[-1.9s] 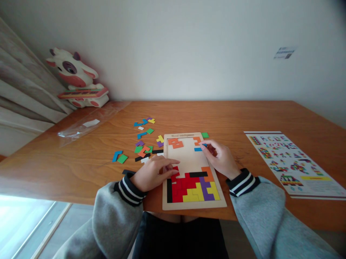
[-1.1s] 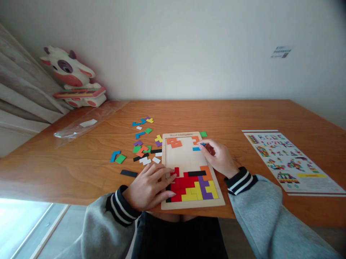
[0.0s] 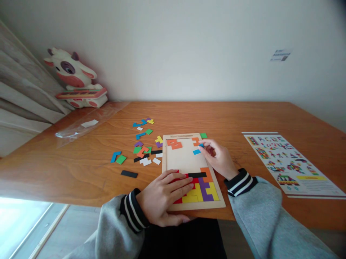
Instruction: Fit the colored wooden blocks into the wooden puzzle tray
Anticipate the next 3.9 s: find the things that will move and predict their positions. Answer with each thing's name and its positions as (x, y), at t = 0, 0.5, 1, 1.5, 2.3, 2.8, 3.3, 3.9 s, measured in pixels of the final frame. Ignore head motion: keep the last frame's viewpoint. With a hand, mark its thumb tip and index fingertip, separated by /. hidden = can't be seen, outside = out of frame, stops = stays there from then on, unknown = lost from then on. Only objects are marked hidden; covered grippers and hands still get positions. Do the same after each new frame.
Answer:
blue L-shaped block: (198, 150) (200, 148) (183, 166) (183, 169) (182, 173) stops
orange wooden block: (143, 152) (143, 152) (143, 152) (143, 152) (143, 152) (143, 152) (148, 152) (155, 152)
left hand: (190, 223)/(197, 187) (171, 186)/(176, 175) (177, 219)/(179, 188) (177, 218)/(179, 187) (177, 220)/(180, 186) (145, 156)/(144, 148) (146, 156)/(145, 149) (155, 157)/(155, 150)
right hand: (199, 148)/(199, 144) (201, 146)/(196, 142) (184, 165)/(181, 165) (184, 167)/(180, 166) (184, 170)/(181, 169) (195, 155)/(191, 154) (199, 150)/(196, 149) (198, 147)/(195, 143)

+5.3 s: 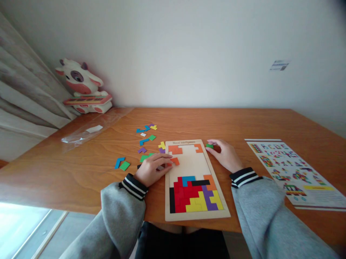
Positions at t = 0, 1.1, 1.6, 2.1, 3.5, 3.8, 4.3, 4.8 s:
orange wooden block: (175, 161) (188, 153) stops
yellow T-shaped block: (162, 145) (162, 145) (160, 146) (155, 145) (174, 173) (175, 178) stops
left hand: (171, 166)/(173, 164) (156, 146)/(166, 141) (154, 149)/(161, 145) (159, 147)/(157, 142) (163, 173)/(180, 172) (163, 177)/(180, 178) (164, 179)/(179, 181) (165, 172)/(177, 172)
right hand: (207, 147)/(207, 142) (192, 155)/(190, 153) (192, 154)/(192, 153) (193, 154)/(191, 152) (194, 154)/(192, 152) (193, 153)/(191, 152) (193, 154)/(192, 153) (192, 157)/(191, 153)

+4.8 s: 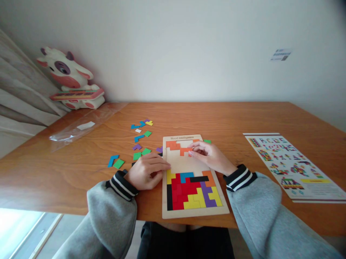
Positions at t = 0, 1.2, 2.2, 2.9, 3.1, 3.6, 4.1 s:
orange wooden block: (185, 151) (191, 143) (195, 139) (198, 138) stops
purple wooden block: (137, 147) (138, 147) (167, 158) (202, 170) (203, 169) (201, 167) (202, 170)
left hand: (161, 169)/(173, 170) (135, 146)/(139, 141) (170, 155)/(169, 153) (198, 172)/(206, 170) (195, 181)/(206, 176) (196, 182)/(205, 174) (196, 186)/(207, 176)
right hand: (189, 153)/(188, 149) (194, 147)/(192, 141) (197, 143)/(195, 138) stops

